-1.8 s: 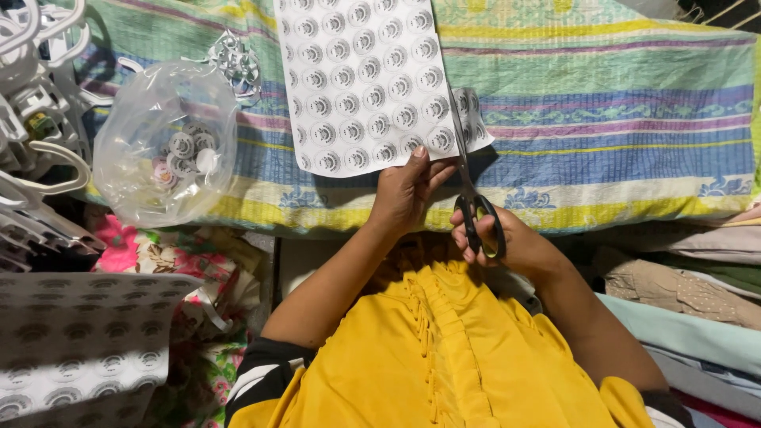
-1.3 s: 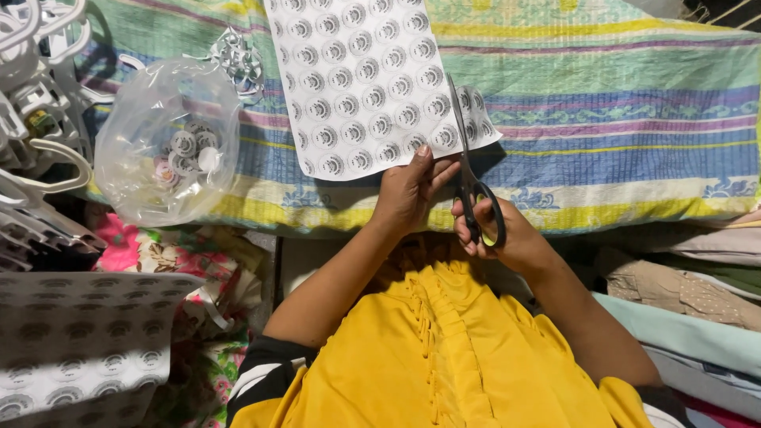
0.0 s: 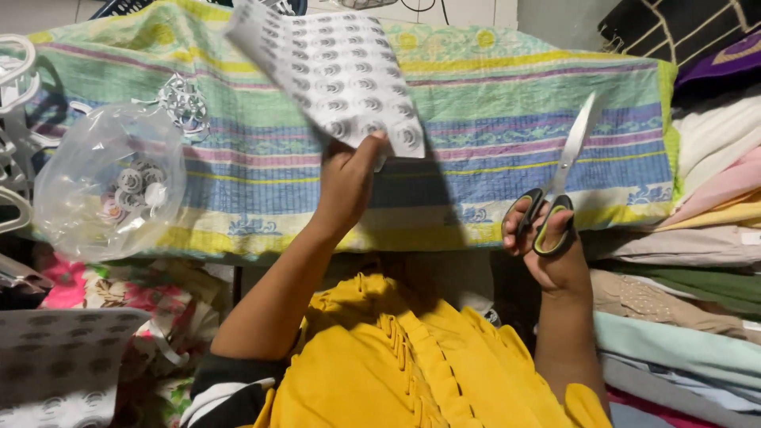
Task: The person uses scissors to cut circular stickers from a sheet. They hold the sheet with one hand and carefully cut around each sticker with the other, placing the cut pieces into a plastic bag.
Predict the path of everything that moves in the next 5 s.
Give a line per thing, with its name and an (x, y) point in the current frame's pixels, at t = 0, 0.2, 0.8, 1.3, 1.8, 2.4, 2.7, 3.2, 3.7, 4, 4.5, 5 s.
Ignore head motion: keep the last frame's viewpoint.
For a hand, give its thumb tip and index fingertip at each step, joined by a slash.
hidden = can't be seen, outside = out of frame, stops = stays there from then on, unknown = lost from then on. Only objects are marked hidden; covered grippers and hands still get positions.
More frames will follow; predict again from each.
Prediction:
black-handled scissors: (558, 185) (610, 191) (647, 192) (563, 163) (441, 77) (416, 33) (411, 41) (404, 47) (411, 50) (405, 48) (348, 84) (311, 117)
large sticker sheet: (333, 74) (422, 56) (542, 85) (568, 83) stops
small sticker piece: (376, 146) (369, 147) (369, 147) (398, 140) (375, 77) (339, 72) (333, 74) (333, 77) (333, 80) (332, 77) (239, 54) (243, 66)
left hand: (386, 146)/(388, 160) (467, 126)/(468, 122) (508, 169)/(496, 201) (404, 165)/(378, 132) (386, 96)/(359, 68) (331, 71)/(330, 82) (320, 72)/(325, 72) (319, 72)/(329, 87) (322, 82)/(323, 81) (318, 83)/(306, 68) (229, 71)/(247, 73) (238, 77)/(251, 81)
right hand: (573, 212)/(522, 203) (620, 222)/(564, 205) (648, 220)/(594, 205) (552, 187)/(524, 184) (405, 112)/(410, 115) (376, 94)/(388, 74) (371, 99)/(387, 79) (373, 105)/(385, 86) (379, 100)/(393, 83) (377, 102)/(386, 82) (346, 131)/(342, 129) (337, 166)/(326, 161)

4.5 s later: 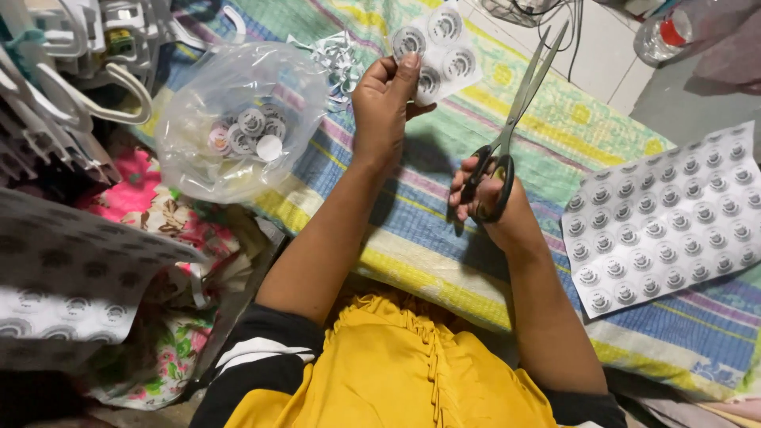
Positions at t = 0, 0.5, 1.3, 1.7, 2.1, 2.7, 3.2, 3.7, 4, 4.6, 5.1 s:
black-handled scissors: (508, 131) (459, 144) (457, 147) (455, 146) (454, 144) (454, 143) (454, 142) (453, 142) (453, 140) stops
small sticker piece: (436, 53) (442, 71) (444, 73) (439, 70) (435, 69) (432, 66) (431, 66) (429, 67) (439, 81) stops
left hand: (409, 61)/(417, 68) (420, 74)/(423, 81) (429, 84)/(424, 97) (425, 79)/(422, 91) (422, 77)/(417, 92) (419, 76)/(415, 89) (418, 74)/(412, 90) (417, 75)/(414, 90) (429, 86)/(426, 98) stops
right hand: (488, 176)/(465, 162) (473, 210)/(437, 186) (475, 214)/(440, 192) (471, 212)/(443, 192) (468, 207)/(445, 195) (465, 202)/(449, 195) (463, 197)/(453, 197) (461, 197)/(449, 195) (463, 197)/(446, 192) (468, 181)/(450, 187) (467, 178)/(453, 189)

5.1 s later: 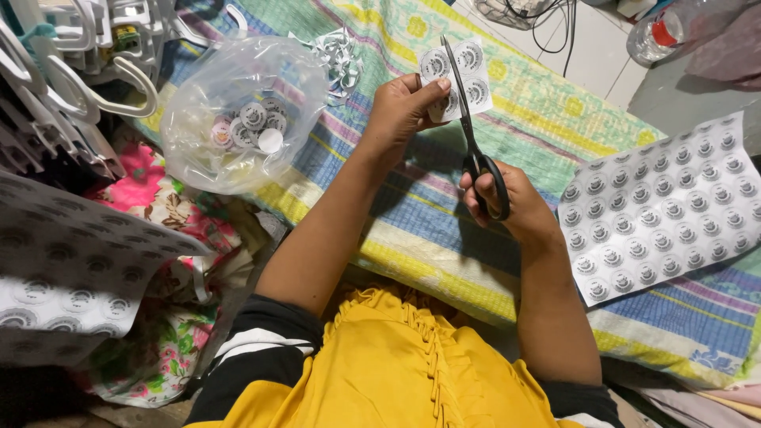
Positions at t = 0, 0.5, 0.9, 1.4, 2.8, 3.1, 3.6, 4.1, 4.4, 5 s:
black-handled scissors: (470, 133) (488, 123) (573, 111) (583, 113) (460, 142) stops
small sticker piece: (455, 78) (469, 132) (469, 132) (483, 128) (444, 73) (450, 81) (448, 82) (448, 81) (447, 81) (442, 79)
two-sticker paper strip: hidden (434, 81) (428, 86) (407, 75) stops
left hand: (446, 84)/(441, 96) (437, 83)/(440, 83) (426, 101)/(391, 59) (464, 152)/(467, 119) (435, 88)/(432, 51) (441, 88)/(434, 86) (442, 88)/(434, 95) (442, 86)/(433, 97) stops
right hand: (480, 174)/(464, 186) (511, 167)/(474, 177) (549, 136)/(524, 131) (561, 132)/(540, 134) (480, 196)/(447, 189) (477, 195)/(449, 188) (472, 191)/(450, 187) (474, 190)/(450, 189) (470, 185)/(451, 188) (469, 180)/(455, 188)

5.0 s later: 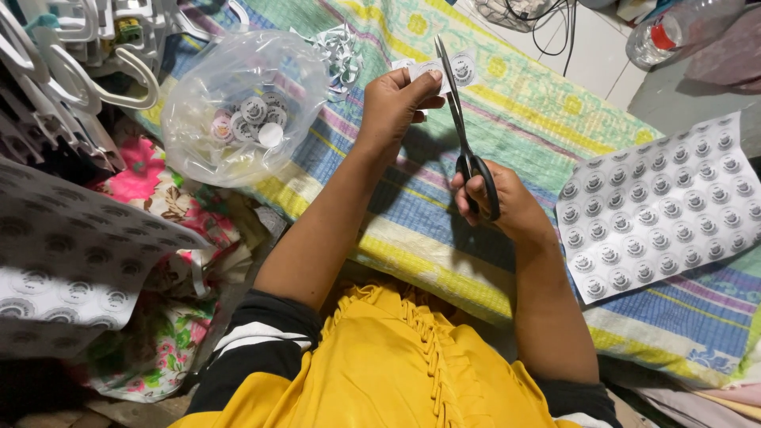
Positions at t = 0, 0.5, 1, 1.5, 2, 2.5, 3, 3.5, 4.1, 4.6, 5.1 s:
black-handled scissors: (461, 132) (515, 110) (531, 115) (521, 114) (530, 120) (525, 115) (509, 122) (512, 117) stops
small sticker piece: (442, 73) (414, 71) (430, 78) (442, 67) (527, 44) (507, 43) (508, 58) (504, 55) (502, 55) (497, 52) (493, 52)
left hand: (437, 79)/(432, 90) (419, 75)/(411, 56) (432, 86)/(413, 57) (438, 71)/(434, 66) (535, 52)/(526, 44) (514, 43)/(505, 57) (518, 54)/(506, 68) (509, 57)/(500, 69) (507, 56)/(498, 66) (502, 54)/(500, 63) (499, 54)/(500, 64)
right hand: (470, 176)/(455, 184) (506, 142)/(489, 147) (523, 150)/(492, 147) (513, 143)/(486, 146) (544, 177)/(478, 160) (537, 180)/(481, 152) (530, 178)/(475, 160) (537, 171)/(474, 165) (535, 169)/(479, 160) (536, 169)/(479, 165) (536, 169)/(482, 167)

